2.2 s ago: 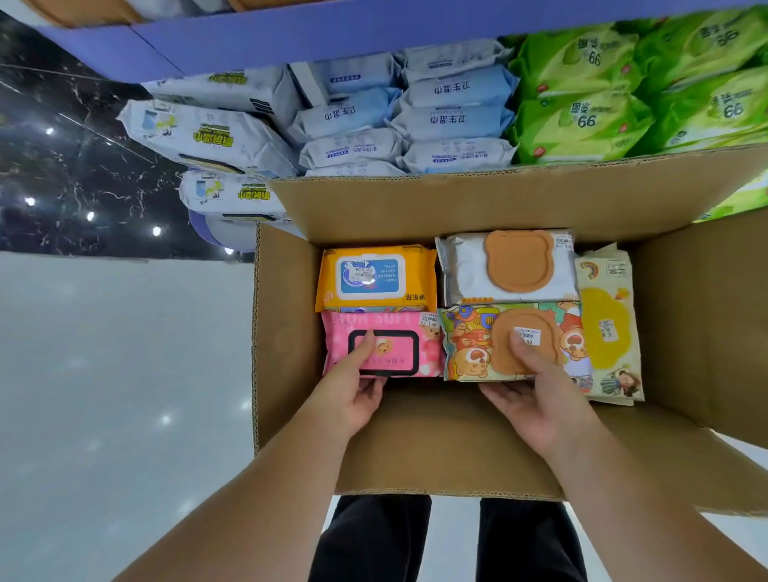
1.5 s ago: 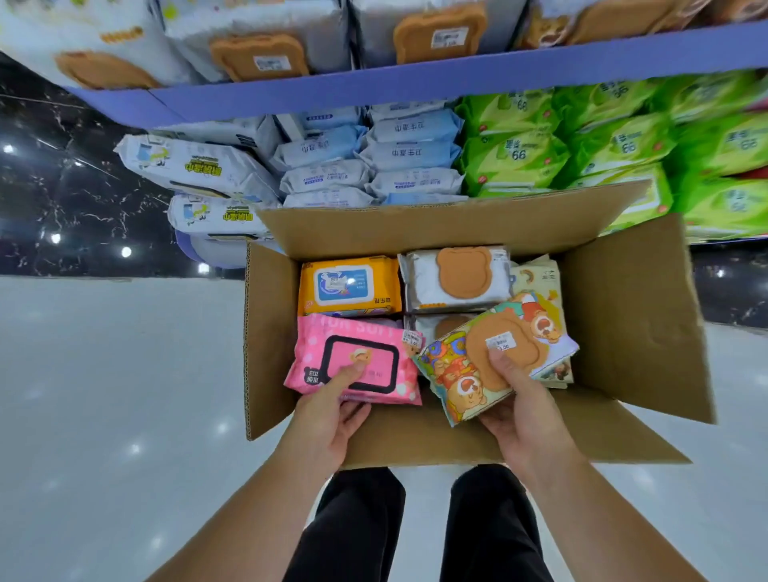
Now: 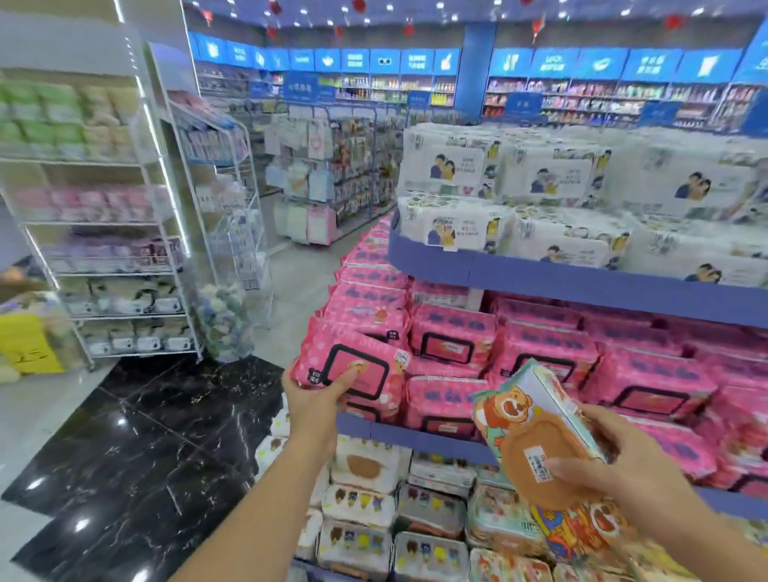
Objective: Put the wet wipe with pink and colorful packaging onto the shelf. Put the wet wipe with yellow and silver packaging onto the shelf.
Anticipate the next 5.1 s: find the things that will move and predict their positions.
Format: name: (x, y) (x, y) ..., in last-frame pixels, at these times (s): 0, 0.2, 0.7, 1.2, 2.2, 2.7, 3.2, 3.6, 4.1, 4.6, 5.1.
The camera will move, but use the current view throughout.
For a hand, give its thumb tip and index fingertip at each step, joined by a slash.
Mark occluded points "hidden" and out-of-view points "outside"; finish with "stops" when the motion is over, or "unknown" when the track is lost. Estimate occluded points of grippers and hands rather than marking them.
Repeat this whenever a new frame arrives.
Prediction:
colorful cartoon bear wet wipe pack: (552, 462) (541, 455) (493, 443) (499, 471) outside outside outside outside stops
left hand: (365, 374)/(310, 355) (348, 365)/(316, 348) (357, 387)/(326, 371) (469, 462)/(468, 412) outside outside outside/(587, 581) outside/(583, 561) outside/(576, 573) outside outside
right hand: (543, 484)/(552, 418) (512, 468)/(527, 411) (455, 444)/(472, 397) (485, 478)/(489, 449) outside outside outside outside outside outside outside

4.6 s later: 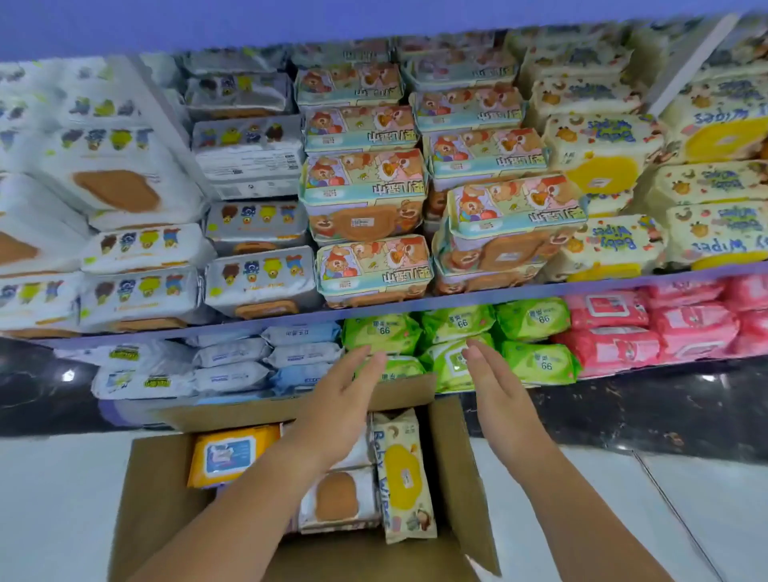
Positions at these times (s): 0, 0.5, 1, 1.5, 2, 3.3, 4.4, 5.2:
yellow wet wipe pack with blue label: (234, 456) (234, 456) (234, 457) (232, 461) (199, 518) hidden hidden outside
silver wet wipe pack with brown lid: (354, 446) (354, 446) (323, 446) (331, 448) (320, 502) hidden hidden outside
left hand: (379, 351)/(375, 336) (262, 476)/(270, 476) (227, 454)/(233, 471) (233, 448)/(235, 458) (207, 500)/(205, 495) unknown
right hand: (470, 349)/(464, 333) (367, 445)/(369, 432) (318, 454)/(315, 476) (326, 450)/(330, 448) (319, 490)/(339, 483) unknown

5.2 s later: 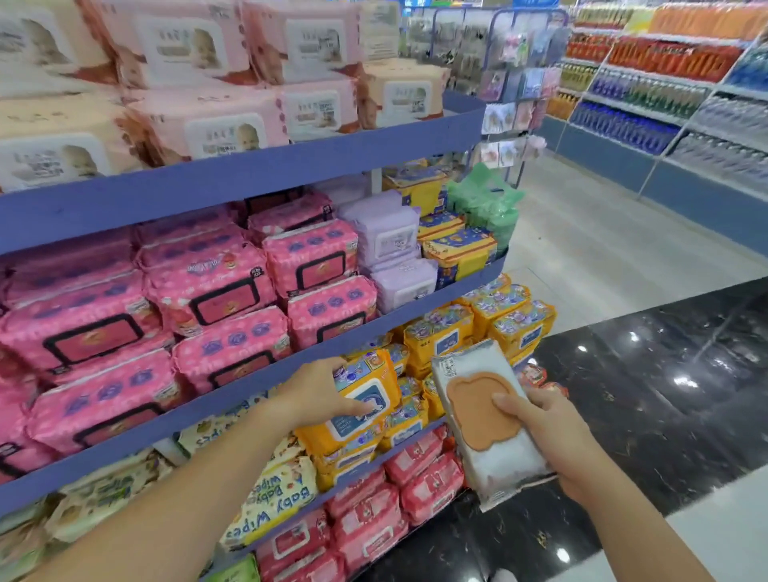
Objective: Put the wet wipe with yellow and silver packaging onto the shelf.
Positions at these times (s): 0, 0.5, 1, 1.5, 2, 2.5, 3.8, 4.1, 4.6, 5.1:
yellow wet wipe pack with blue label: (352, 402) (418, 372) (400, 377) (425, 350) (425, 350) (425, 350) hidden hidden hidden hidden
silver wet wipe pack with brown lid: (490, 420) (522, 401) (514, 397) (488, 377) (420, 341) (284, 398) hidden outside outside outside
left hand: (380, 404)/(350, 355) (429, 382)/(407, 354) (408, 384)/(395, 357) (428, 342)/(421, 343) (418, 323)/(409, 297) (296, 393)/(274, 422) unknown
right hand: (492, 394)/(493, 403) (524, 371)/(525, 366) (512, 369)/(512, 358) (488, 337)/(489, 339) (436, 295)/(418, 267) (348, 364)/(314, 363) unknown

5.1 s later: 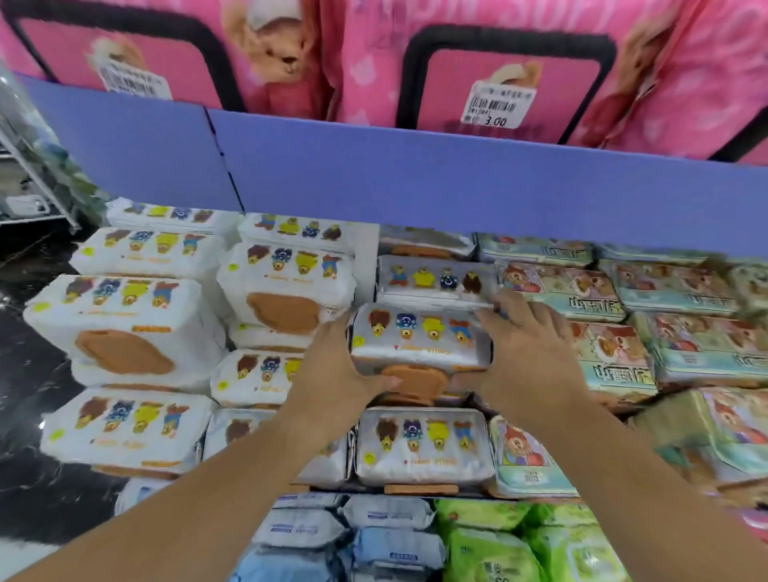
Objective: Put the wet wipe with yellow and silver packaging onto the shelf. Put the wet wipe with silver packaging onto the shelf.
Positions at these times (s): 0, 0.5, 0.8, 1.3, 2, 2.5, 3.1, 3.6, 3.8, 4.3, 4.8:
silver wet wipe pack with brown lid: outside outside outside outside outside outside outside outside (470, 476) (435, 423) (444, 422)
left hand: (405, 378)/(381, 314) (399, 390)/(360, 340) (400, 577)/(380, 513) outside outside outside outside outside/(352, 483) (429, 522)/(377, 445) (400, 447)/(373, 414) outside/(365, 498)
right hand: (445, 384)/(478, 315) (464, 391)/(482, 349) (484, 558)/(471, 489) outside outside outside outside outside/(532, 538) (512, 532)/(517, 406) (469, 444)/(496, 381) (528, 581)/(522, 497)

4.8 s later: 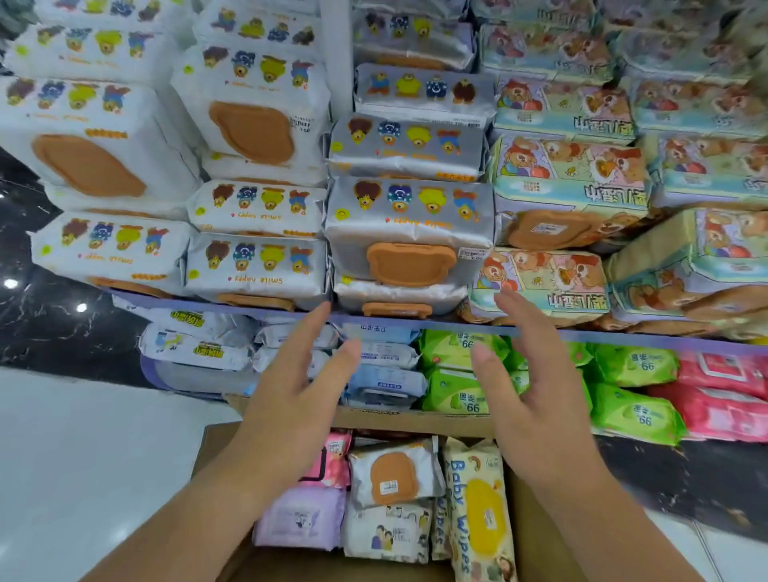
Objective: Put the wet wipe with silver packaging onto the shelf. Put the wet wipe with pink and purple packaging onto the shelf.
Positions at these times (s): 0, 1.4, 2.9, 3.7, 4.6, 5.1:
silver wet wipe pack with brown lid: (395, 474) (403, 497) (234, 266) (276, 248) (254, 237) (254, 237)
left hand: (354, 354)/(338, 300) (386, 526)/(375, 502) (154, 309)/(154, 243) (202, 266)/(177, 216) (286, 468)/(274, 430) (298, 492)/(283, 468)
right hand: (478, 350)/(486, 298) (429, 530)/(442, 493) (232, 305)/(269, 203) (281, 268)/(314, 186) (368, 466)/(377, 427) (359, 497)/(368, 481)

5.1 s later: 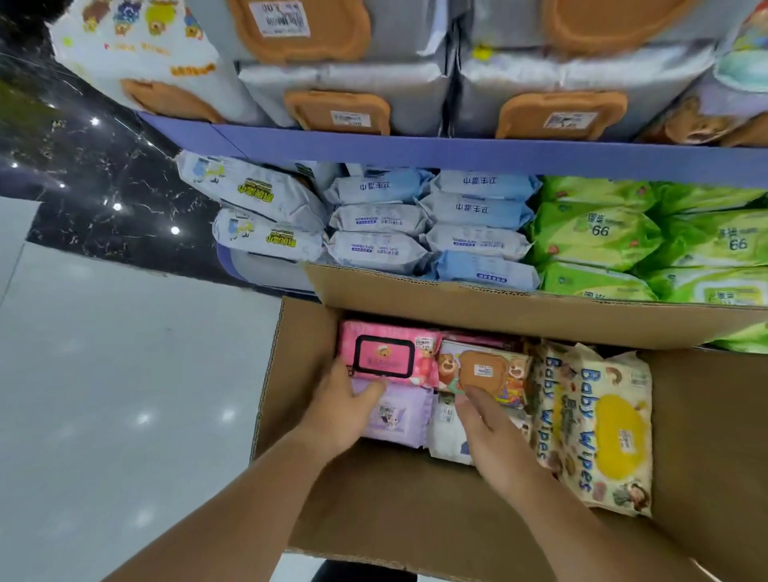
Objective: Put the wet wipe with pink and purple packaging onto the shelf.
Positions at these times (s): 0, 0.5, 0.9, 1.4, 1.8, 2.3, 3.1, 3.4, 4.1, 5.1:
pink wet wipe pack with black-rimmed lid: (388, 354) (401, 353) (421, 362) hidden hidden hidden (271, 319) (227, 326) hidden hidden
purple wet wipe pack: (391, 414) (391, 414) (391, 414) (391, 414) (391, 414) (391, 414) (379, 408) (410, 411) hidden hidden
left hand: (387, 378)/(367, 356) (402, 353)/(353, 328) (397, 357)/(383, 354) unknown
right hand: (458, 392)/(465, 377) (408, 358)/(427, 362) (444, 383)/(457, 360) unknown

